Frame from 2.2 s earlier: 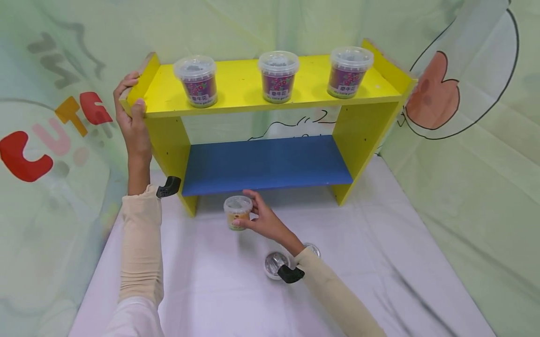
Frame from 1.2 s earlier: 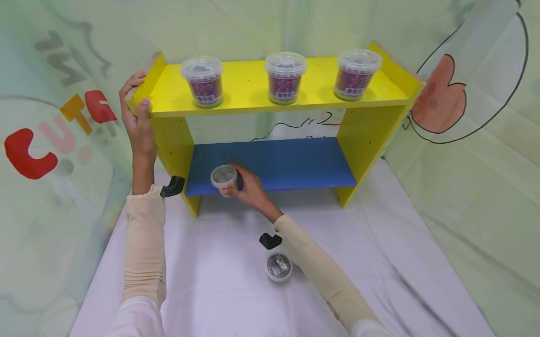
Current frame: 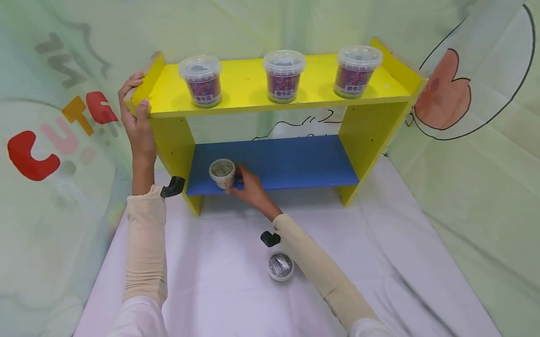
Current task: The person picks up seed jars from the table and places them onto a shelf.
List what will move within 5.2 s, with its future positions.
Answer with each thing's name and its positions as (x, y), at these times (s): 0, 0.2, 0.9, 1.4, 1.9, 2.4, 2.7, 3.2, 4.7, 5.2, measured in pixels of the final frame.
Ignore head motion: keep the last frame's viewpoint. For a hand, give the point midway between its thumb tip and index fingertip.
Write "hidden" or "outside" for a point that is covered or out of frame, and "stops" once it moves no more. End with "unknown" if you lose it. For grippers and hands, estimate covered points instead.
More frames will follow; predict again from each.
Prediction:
small clear seed jar with pale label: (281, 267) (281, 267) (281, 267) (281, 267) (281, 267) (281, 267) (280, 266) (280, 266) (280, 241) (283, 237)
right hand: (244, 177) (250, 180) (282, 196) (294, 201) (300, 223) (292, 258) (291, 264) (290, 266) (288, 235) (290, 231)

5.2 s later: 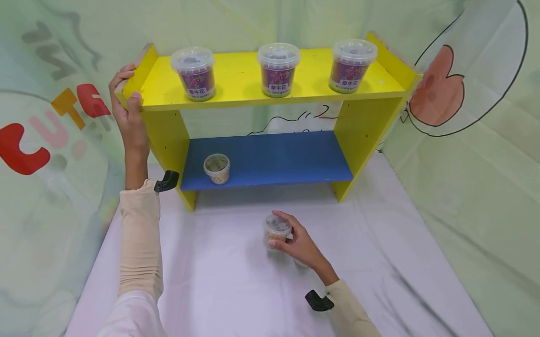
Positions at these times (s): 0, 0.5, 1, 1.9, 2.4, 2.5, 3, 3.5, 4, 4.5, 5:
small clear seed jar with pale label: (278, 232) (279, 227) (279, 223) (281, 175) (276, 167) stops
right hand: (285, 227) (289, 221) (289, 216) (295, 171) (291, 164) (290, 164) (289, 163) (293, 166) (302, 180) (301, 224) (311, 250)

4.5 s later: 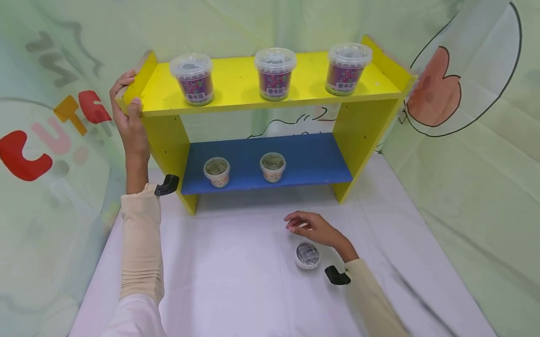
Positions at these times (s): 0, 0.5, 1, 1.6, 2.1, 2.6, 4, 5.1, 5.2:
small clear seed jar with pale label: (307, 256) (308, 255) (308, 255) (308, 248) (312, 240) (314, 233) (325, 170) (322, 163) (322, 163)
right hand: (301, 226) (311, 252) (313, 254) (316, 243) (320, 233) (322, 227) (338, 166) stops

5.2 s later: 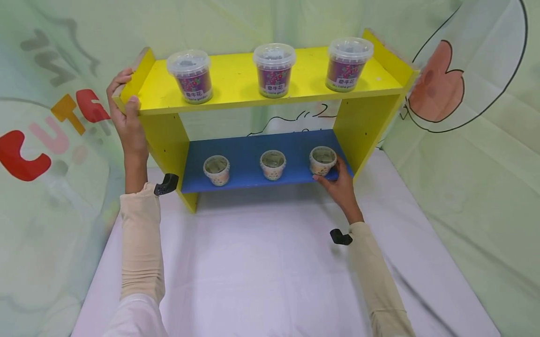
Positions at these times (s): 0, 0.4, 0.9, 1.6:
right hand: (336, 165) (337, 165) (337, 166) (343, 174)

